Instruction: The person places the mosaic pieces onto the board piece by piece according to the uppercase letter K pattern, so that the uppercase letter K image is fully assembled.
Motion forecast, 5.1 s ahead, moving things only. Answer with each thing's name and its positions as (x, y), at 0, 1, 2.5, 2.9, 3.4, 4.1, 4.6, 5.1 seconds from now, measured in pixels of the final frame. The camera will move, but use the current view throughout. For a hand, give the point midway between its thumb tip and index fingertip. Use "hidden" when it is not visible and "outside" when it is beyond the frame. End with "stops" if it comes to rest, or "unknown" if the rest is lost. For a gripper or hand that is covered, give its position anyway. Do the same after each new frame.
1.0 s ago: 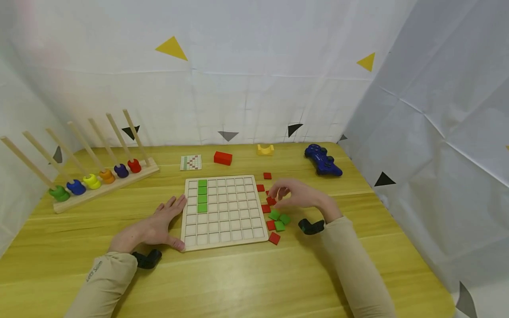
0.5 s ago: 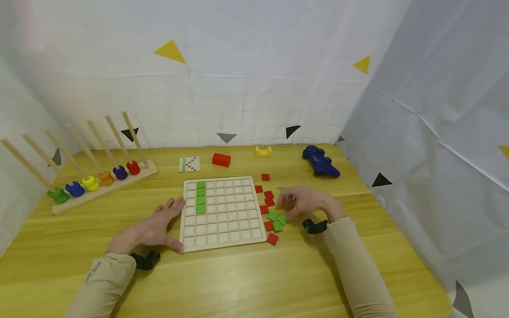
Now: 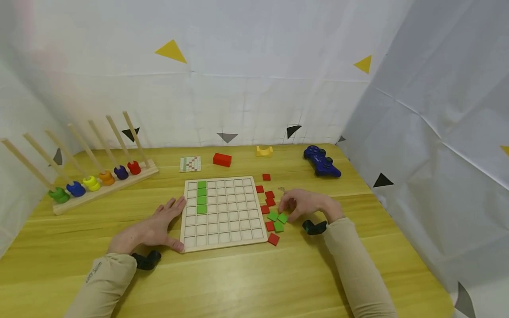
green square mosaic tile: (283, 218) (285, 215) (282, 205) (281, 202) (255, 200) (207, 211) (202, 218) (202, 218)
right hand: (289, 217) (293, 216) (290, 208) (289, 205) (264, 203) (215, 215) (209, 221) (210, 221)

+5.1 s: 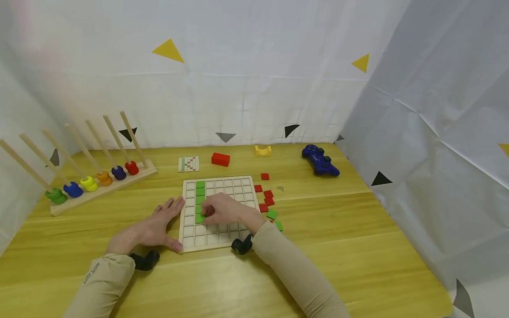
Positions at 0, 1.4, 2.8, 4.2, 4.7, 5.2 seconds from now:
green square mosaic tile: (271, 215) (271, 215) (271, 215) (279, 210) (279, 207) (278, 205)
right hand: (208, 221) (207, 221) (276, 210) (285, 211) (284, 209) (284, 206)

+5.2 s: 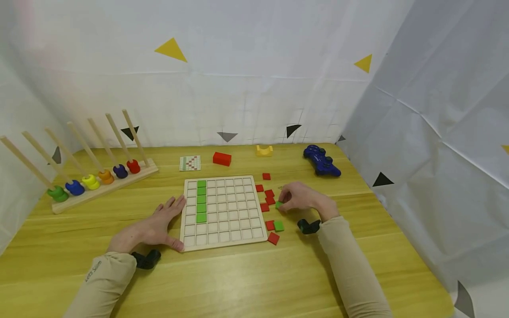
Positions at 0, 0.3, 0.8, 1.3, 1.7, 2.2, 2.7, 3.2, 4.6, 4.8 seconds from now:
green square mosaic tile: (279, 205) (282, 205) (280, 202) (240, 203) (211, 214) (203, 227) stops
right hand: (285, 207) (286, 207) (284, 205) (244, 206) (214, 216) (207, 230) (207, 230) (208, 229) (232, 212) (255, 210)

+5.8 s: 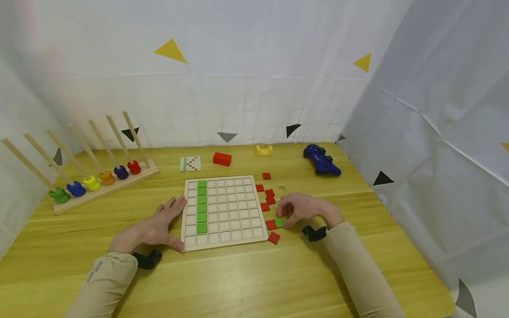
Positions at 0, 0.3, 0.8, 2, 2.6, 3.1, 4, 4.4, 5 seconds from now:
green square mosaic tile: (280, 223) (281, 217) (280, 215) (278, 211) (237, 213) (210, 226) (201, 239) stops
right hand: (287, 222) (290, 218) (288, 216) (287, 212) (246, 215) (219, 227) (212, 239) stops

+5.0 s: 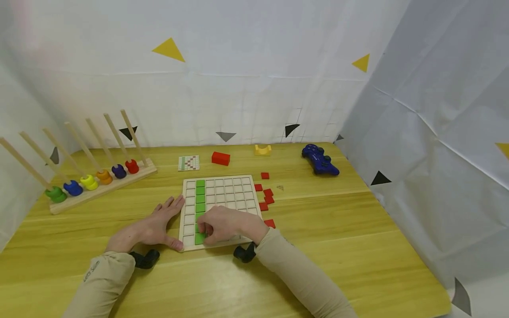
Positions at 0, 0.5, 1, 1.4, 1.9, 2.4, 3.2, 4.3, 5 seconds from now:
red square mosaic tile: (265, 176) (265, 176) (265, 176) (265, 176) (265, 176) (266, 178) (267, 178) (241, 180) (237, 181)
right hand: (209, 239) (217, 216) (266, 171) (275, 175) (273, 177) (272, 179) (275, 177) (250, 179) (245, 182)

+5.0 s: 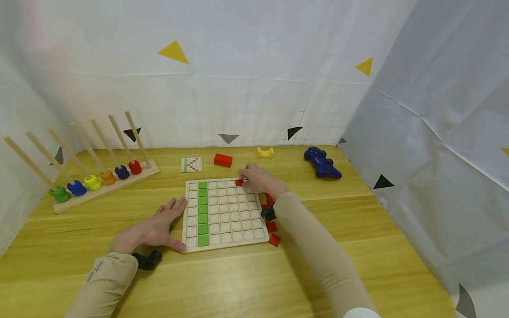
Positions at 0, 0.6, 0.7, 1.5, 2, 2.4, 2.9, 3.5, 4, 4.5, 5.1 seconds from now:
red square mosaic tile: (270, 195) (270, 195) (270, 195) (270, 195) (270, 194) (272, 194) (273, 194) (272, 192) (250, 190) (232, 191) (231, 191)
right hand: (247, 184) (246, 184) (246, 183) (265, 182) (276, 194) (277, 196) (278, 195) (277, 192) (256, 191) (237, 192) (237, 194)

